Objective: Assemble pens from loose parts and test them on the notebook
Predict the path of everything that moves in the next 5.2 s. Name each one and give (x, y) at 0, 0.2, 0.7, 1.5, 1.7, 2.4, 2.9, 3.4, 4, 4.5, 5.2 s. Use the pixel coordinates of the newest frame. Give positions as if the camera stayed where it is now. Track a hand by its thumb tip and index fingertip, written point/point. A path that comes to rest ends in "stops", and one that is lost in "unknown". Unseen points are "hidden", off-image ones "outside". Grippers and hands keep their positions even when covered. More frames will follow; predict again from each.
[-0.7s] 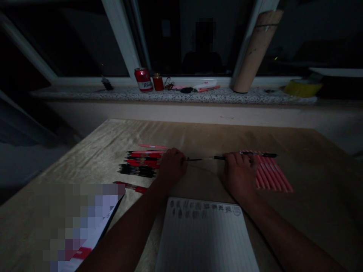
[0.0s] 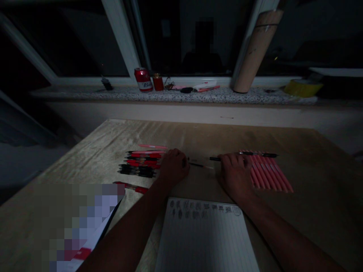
black rubber pen grip: (214, 159) (211, 161) (206, 163) (200, 166) (198, 157) (202, 157) stops
clear lower pen barrel: (217, 159) (214, 161) (209, 163) (208, 168) (211, 166) (206, 165) (203, 166) stops
left hand: (187, 162)/(185, 162) (189, 163)/(186, 162) (187, 161)/(185, 160) (195, 168)/(197, 165) (193, 160)/(194, 158) (200, 170)/(201, 165) (198, 168)/(197, 168) (197, 166)/(197, 169) (196, 163)/(194, 170) (195, 161)/(192, 168) (194, 160)/(191, 169)
right hand: (223, 169)/(219, 158) (221, 171)/(215, 161) (216, 171)/(209, 161) (209, 170)/(215, 172) (212, 168)/(216, 172) (209, 171)/(208, 167) stops

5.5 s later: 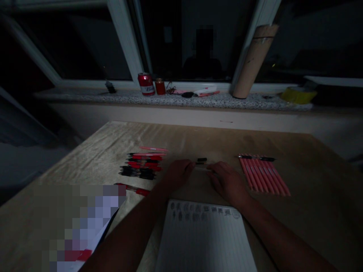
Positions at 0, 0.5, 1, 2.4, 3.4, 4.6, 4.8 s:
clear lower pen barrel: (200, 168) (199, 168) (198, 167) (193, 168) stops
left hand: (195, 164)/(192, 172) (194, 162)/(190, 173) (192, 161)/(189, 169) (190, 172)/(191, 168) (190, 170)/(190, 166) (180, 154)/(183, 157) (181, 154)/(183, 157)
right hand: (210, 174)/(207, 170) (210, 174)/(207, 169) (212, 173)/(209, 169) (221, 175)/(211, 165) (228, 170)/(223, 161) (232, 158)/(226, 156) (232, 158)/(227, 156)

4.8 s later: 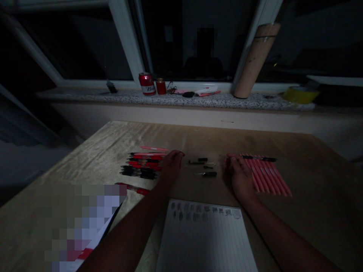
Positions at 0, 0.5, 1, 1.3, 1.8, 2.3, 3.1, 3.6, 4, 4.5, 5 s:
upper pen body with black clip: (207, 174) (207, 174) (207, 174) (207, 174) (207, 174) (207, 174) (207, 174) (207, 174) (207, 174) (210, 176) (216, 166)
left hand: (181, 154)/(184, 157) (182, 155)/(184, 158) (185, 156)/(187, 160) (190, 161)/(191, 163) (202, 167)/(201, 165) (206, 166)/(203, 167) (207, 166)/(204, 167) (207, 167)/(205, 166) (207, 168)/(207, 166) (203, 166)/(203, 163) (195, 164)/(196, 162)
right hand: (233, 158)/(228, 156) (231, 159)/(227, 157) (223, 163)/(223, 158) (217, 169)/(213, 166) (221, 170)/(212, 163) (221, 170)/(212, 164) (219, 169)/(212, 165) (217, 168)/(212, 166) (216, 168)/(211, 167) (208, 177)/(207, 173) (216, 170)/(213, 167)

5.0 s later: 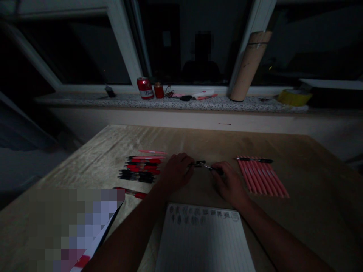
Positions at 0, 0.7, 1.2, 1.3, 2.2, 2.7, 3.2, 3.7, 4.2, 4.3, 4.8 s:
black ink refill: (199, 165) (199, 165) (199, 165) (199, 165) (199, 165) (199, 165) (199, 165) (200, 165) (201, 149) (200, 150) (198, 155)
left hand: (193, 167)/(194, 165) (196, 170)/(198, 167) (193, 167)/(196, 165) (190, 165)/(194, 162) (192, 170)/(194, 167) (191, 169)/(193, 166) (189, 165)/(188, 165) (190, 165)/(189, 166) (187, 152)/(187, 154) stops
right hand: (214, 172)/(211, 170) (213, 174)/(210, 171) (212, 175)/(207, 168) (213, 173)/(211, 164) (219, 168)/(221, 162) (218, 169)/(220, 161) (217, 170)/(218, 162) (217, 170)/(218, 162) (216, 170)/(216, 161) (216, 170)/(216, 161) (217, 171)/(213, 161)

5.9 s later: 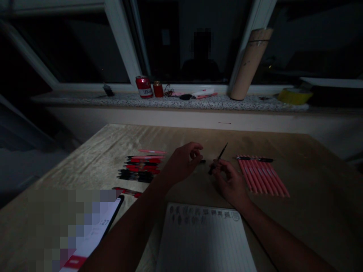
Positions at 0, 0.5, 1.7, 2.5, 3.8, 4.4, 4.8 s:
black ink refill: (220, 156) (216, 158) (215, 158) (215, 158) (209, 161) (206, 163) (205, 166)
clear lower pen barrel: hidden hidden hidden (191, 171) (200, 147) (200, 155) (201, 161)
left hand: (202, 157)/(203, 150) (209, 159)/(211, 156) (195, 158)/(194, 157) (188, 170)/(189, 170) (197, 146)/(195, 143) (200, 153)/(199, 152) (200, 156)/(199, 158)
right hand: (215, 171)/(215, 162) (214, 172)/(212, 165) (215, 171)/(214, 163) (215, 171)/(214, 163) (214, 174)/(208, 165) stops

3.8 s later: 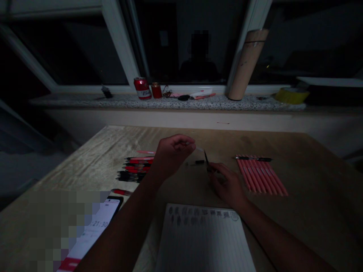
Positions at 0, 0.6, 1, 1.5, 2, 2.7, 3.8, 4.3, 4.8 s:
clear lower pen barrel: (198, 148) (198, 155) (200, 161) (202, 164) (202, 162) (199, 154) stops
left hand: (195, 146)/(193, 144) (198, 153)/(198, 153) (198, 157)/(197, 159) (203, 163)/(203, 164) (204, 161)/(203, 156) (204, 152)/(203, 150) (205, 152)/(205, 149) stops
right hand: (212, 174)/(207, 166) (211, 176)/(205, 166) (212, 176)/(205, 168) (212, 178)/(205, 169) (212, 176)/(206, 167) (209, 174)/(210, 170) (208, 177)/(210, 176) (206, 178)/(209, 175) (207, 178)/(208, 174)

